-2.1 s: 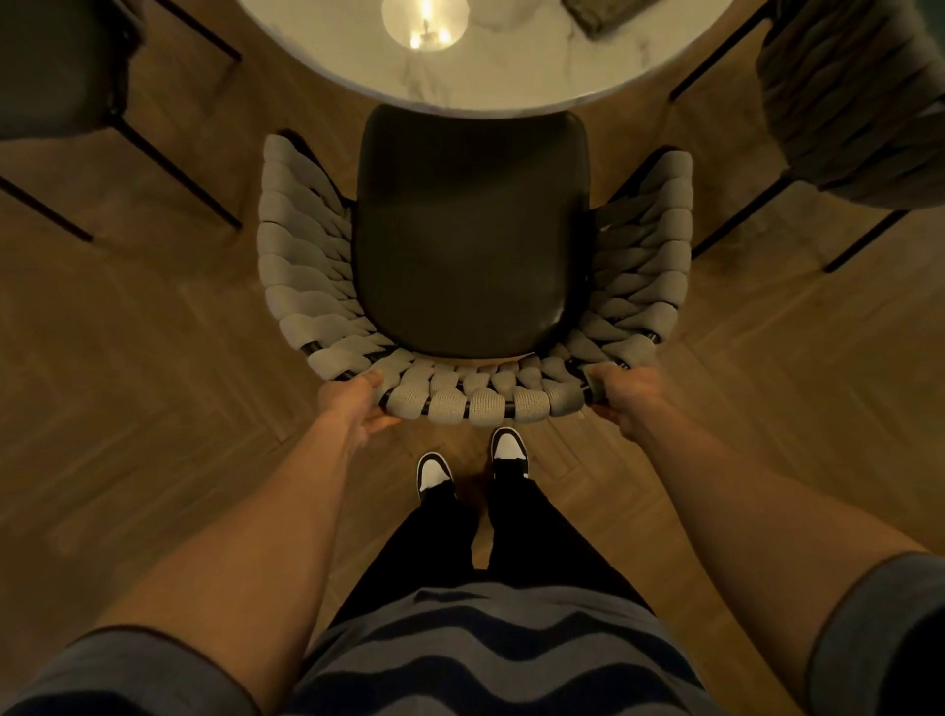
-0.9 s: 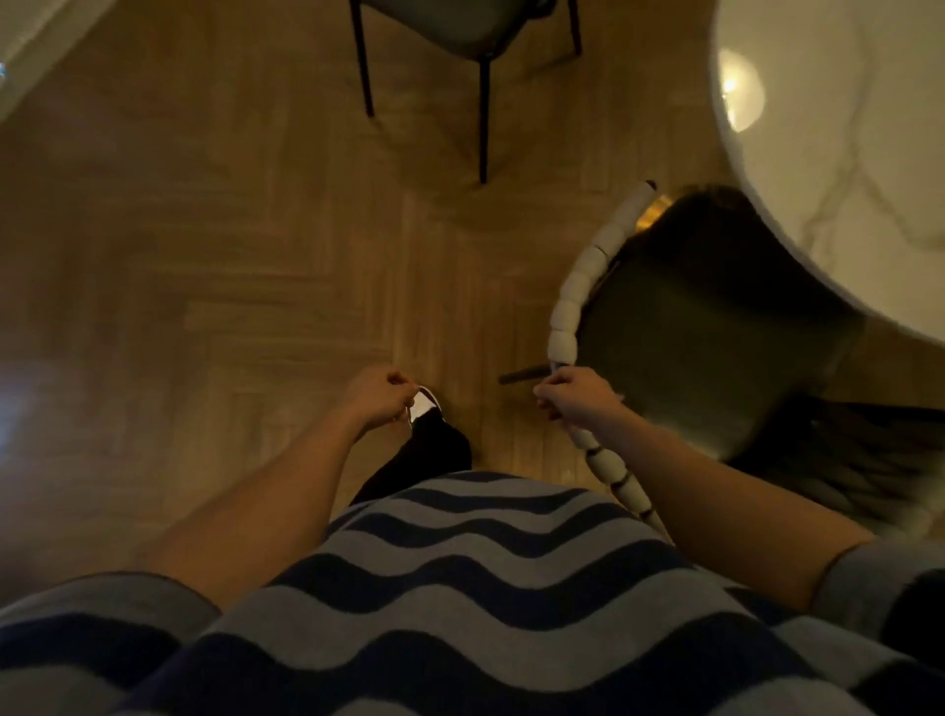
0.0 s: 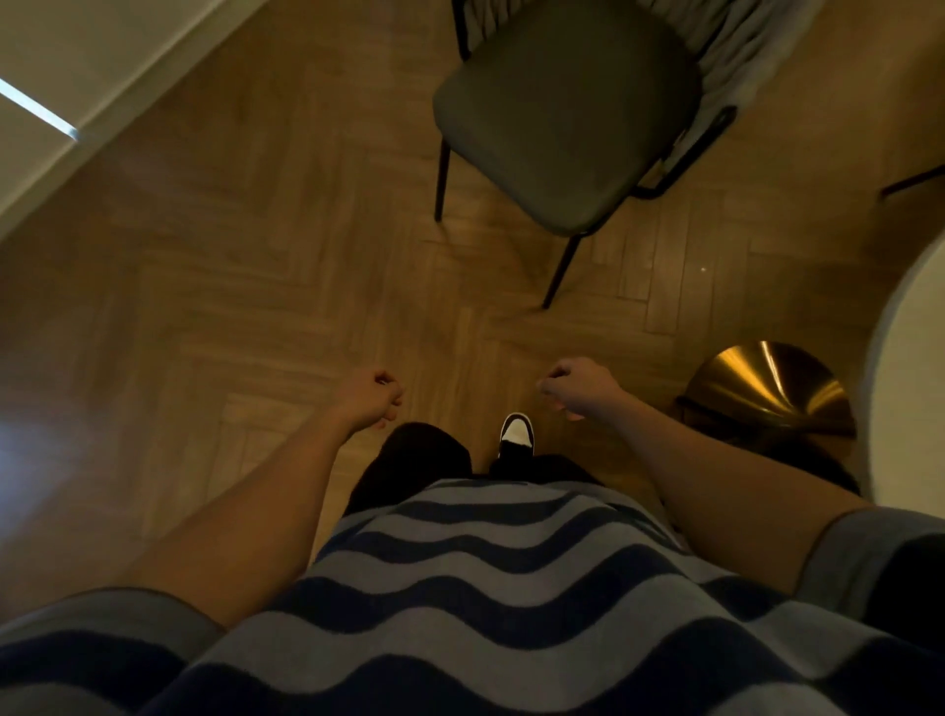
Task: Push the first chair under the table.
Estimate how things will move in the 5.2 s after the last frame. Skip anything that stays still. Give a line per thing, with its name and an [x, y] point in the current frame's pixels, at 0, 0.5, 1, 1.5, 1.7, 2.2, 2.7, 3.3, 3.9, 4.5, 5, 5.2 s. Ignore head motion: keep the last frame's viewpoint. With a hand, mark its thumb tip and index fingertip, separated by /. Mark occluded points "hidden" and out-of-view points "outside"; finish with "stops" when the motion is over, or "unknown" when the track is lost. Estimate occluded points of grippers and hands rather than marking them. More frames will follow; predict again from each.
woven chair with olive-grey seat: [588, 92] [588, 92] [588, 92] [588, 92] [588, 92] [607, 89] [587, 100] [567, 125] [553, 142] [570, 135] stops
left hand: [399, 385]/[401, 387] [337, 214]/[337, 225] [364, 38]/[359, 51] outside outside outside outside outside outside outside outside outside
right hand: [537, 383]/[542, 387] [487, 208]/[492, 216] [470, 74]/[470, 87] outside outside outside outside outside outside outside outside/[449, 15] [426, 6]/[405, 54]

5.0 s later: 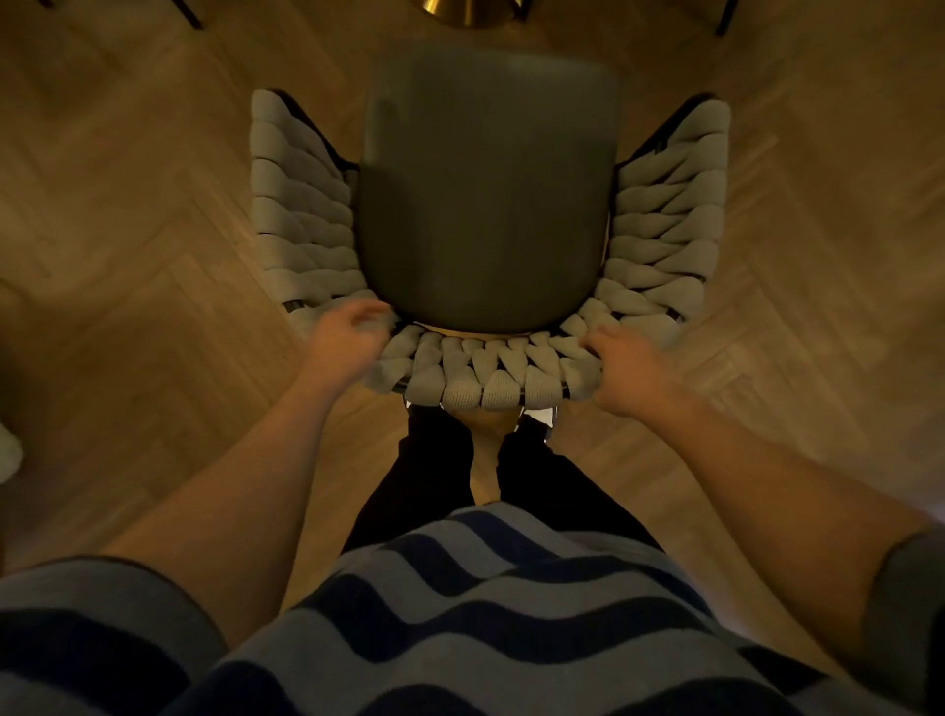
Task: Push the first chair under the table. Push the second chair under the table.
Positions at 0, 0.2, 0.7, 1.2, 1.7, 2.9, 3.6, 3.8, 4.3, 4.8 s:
woven chair with olive-grey seat: [487, 229] [486, 226] [480, 184] [470, 84] [475, 19] outside stops
left hand: [385, 329]/[390, 311] [346, 344]/[313, 353] [373, 302]/[355, 306] [366, 160]/[347, 169] [373, 65]/[360, 83] [301, 112]/[306, 114] [0, 71]/[18, 90] outside outside outside
right hand: [593, 382]/[583, 345] [614, 359]/[653, 353] [590, 314]/[601, 311] [586, 162]/[604, 171] [603, 71]/[619, 79] [437, 62]/[437, 74] outside outside outside outside

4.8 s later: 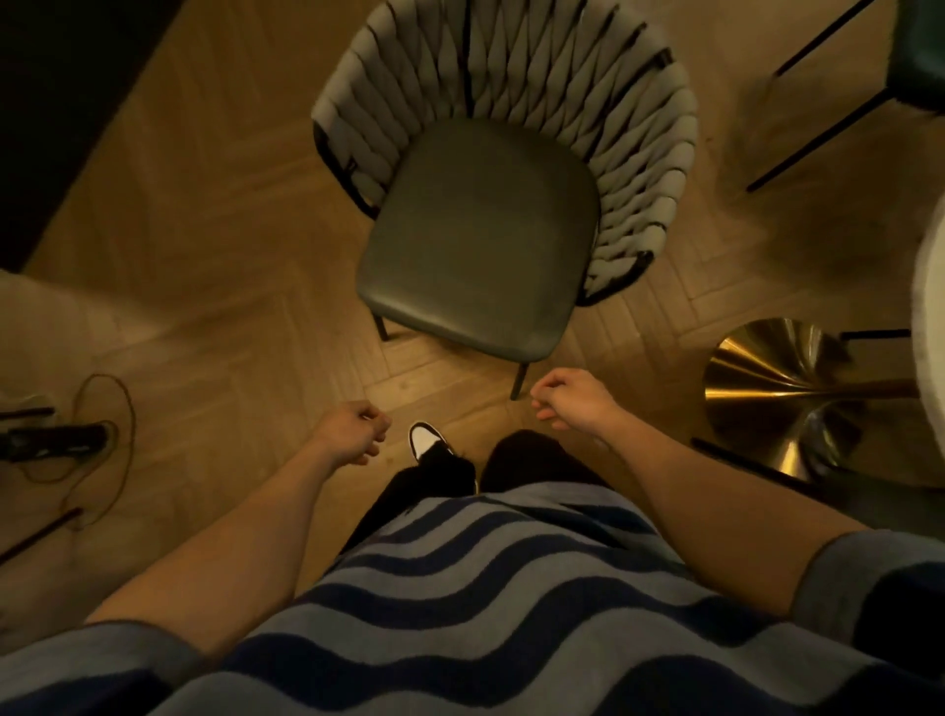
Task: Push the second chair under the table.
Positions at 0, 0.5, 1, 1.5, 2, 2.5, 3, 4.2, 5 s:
woven chair with olive-grey seat: [495, 199] [495, 199] [495, 199] [511, 212] [518, 236] [537, 275] [531, 291] [534, 274] [553, 288]
left hand: [386, 416]/[385, 425] [361, 206]/[359, 217] [359, 77]/[358, 82] [371, 28]/[387, 47] [349, 120]/[356, 107] [349, 200]/[372, 214] [500, 72]/[512, 112] [412, 115]/[423, 124] [461, 124]/[467, 120]
right hand: [537, 392]/[531, 397] [488, 249]/[483, 251] [414, 151]/[412, 157] [318, 104]/[356, 116] [327, 197]/[359, 192] [353, 265]/[374, 270] [383, 121]/[412, 156] [368, 256]/[386, 256] [414, 281]/[406, 297]

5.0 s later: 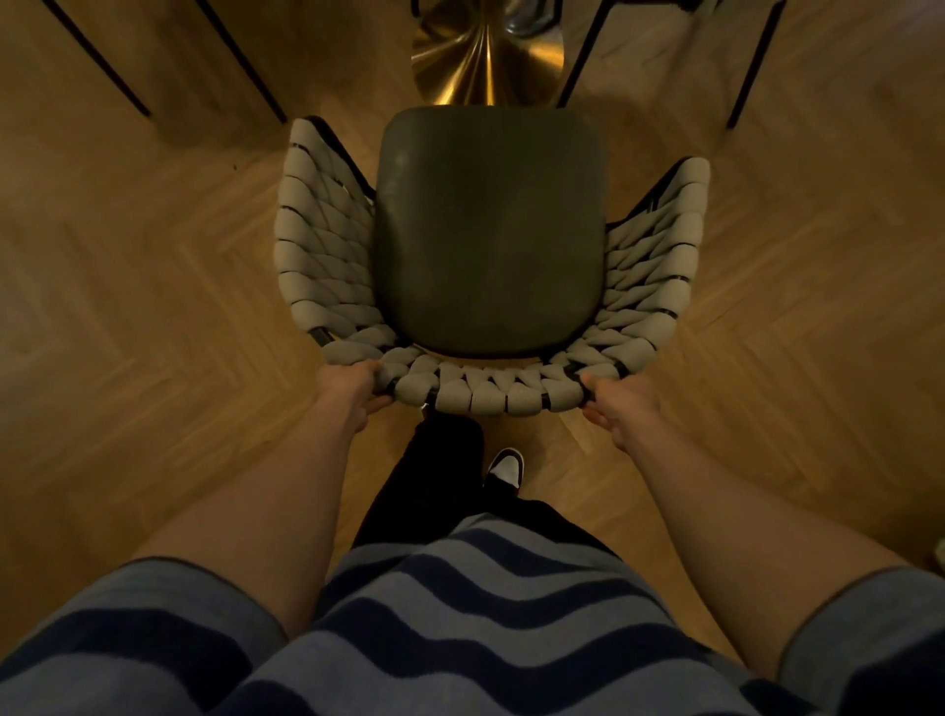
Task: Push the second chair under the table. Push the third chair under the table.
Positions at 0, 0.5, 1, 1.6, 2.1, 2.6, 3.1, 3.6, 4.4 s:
woven chair with olive-grey seat: [490, 258] [491, 160] [501, 110] [500, 96] [500, 96] [500, 96] [500, 96] hidden hidden
left hand: [381, 366]/[370, 363] [394, 234]/[379, 236] [411, 157]/[397, 165] [404, 170]/[408, 169] [367, 252]/[374, 260] [147, 312]/[161, 321] outside outside outside
right hand: [577, 373]/[591, 380] [593, 235]/[601, 247] [604, 160]/[613, 174] [609, 182]/[601, 188] [473, 185]/[474, 190] [221, 193]/[226, 194] [82, 114]/[91, 119] outside outside

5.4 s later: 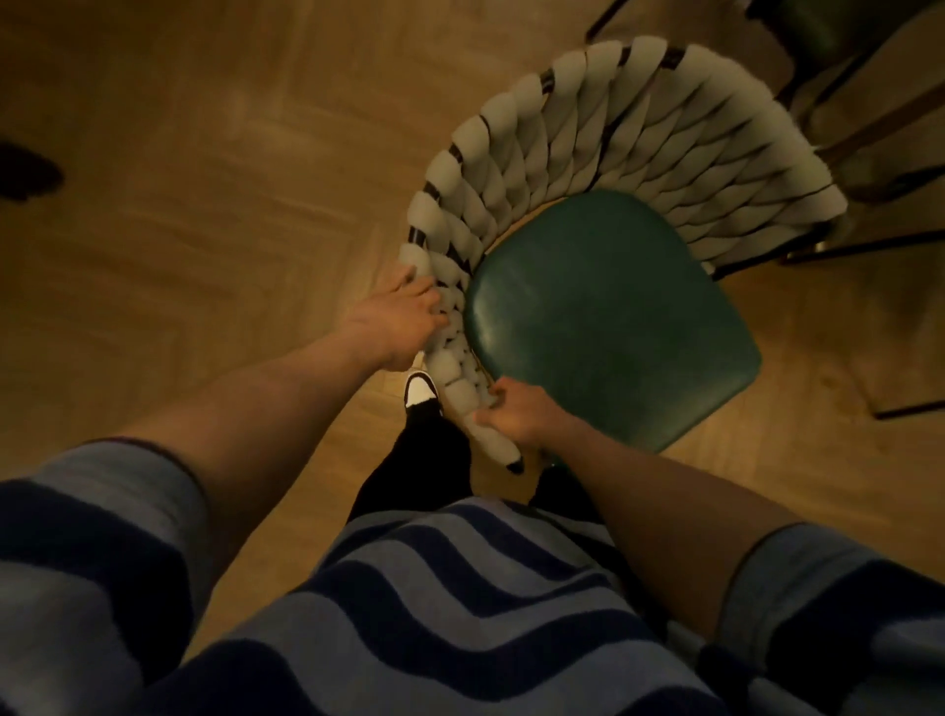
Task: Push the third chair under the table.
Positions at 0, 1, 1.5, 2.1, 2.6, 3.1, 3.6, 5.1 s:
woven chair with teal-green seat: [605, 281] [621, 331] [632, 339] [629, 347] [630, 340] [624, 347] [624, 344] [806, 234]
left hand: [411, 344]/[443, 317] [518, 503]/[517, 478] [466, 401]/[498, 397] [503, 212]/[522, 236] [462, 310]/[478, 317] [462, 392]/[484, 375] [484, 344]/[473, 329] [717, 232]/[711, 240]
right hand: [470, 415]/[490, 397] [633, 546]/[619, 516] [514, 507]/[537, 480] [463, 404]/[494, 369] [520, 488]/[530, 442] [567, 537]/[584, 497] [587, 517]/[589, 531] [862, 414]/[849, 423]

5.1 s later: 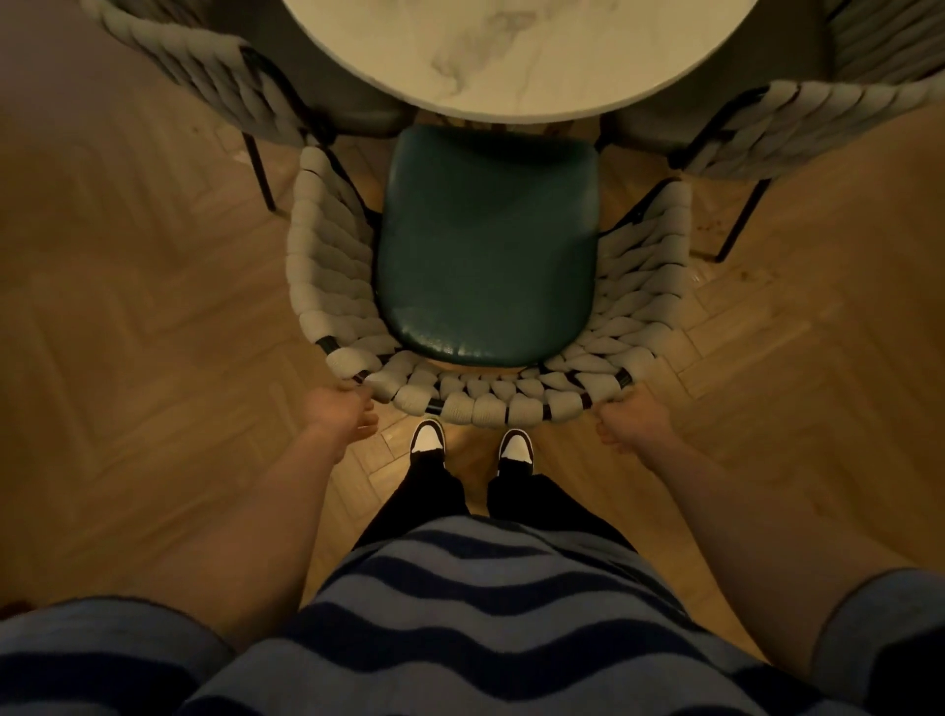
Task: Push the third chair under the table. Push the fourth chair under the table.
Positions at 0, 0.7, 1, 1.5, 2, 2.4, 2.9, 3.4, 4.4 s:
woven chair with dark olive seat: [266, 62] [266, 62] [266, 62] [266, 62] [266, 62] [266, 62] outside outside outside
woven chair with teal-green seat: [487, 273] [487, 273] [487, 273] [487, 273] [487, 273] [487, 273] [485, 266] [483, 275] [486, 301]
left hand: [372, 389]/[373, 399] [297, 448]/[303, 453] [172, 455]/[181, 460] [96, 346]/[101, 355] [146, 159]/[142, 164] [174, 97]/[173, 102] [216, 69]/[236, 39] [206, 58]/[206, 40] [181, 58]/[171, 40]
right hand: [598, 407]/[596, 421] [417, 425]/[417, 429] [288, 416]/[292, 420] [193, 318]/[196, 324] [223, 184]/[227, 189] [211, 123]/[217, 140] [293, 168]/[323, 194] [301, 194]/[318, 218] [305, 223]/[323, 252]

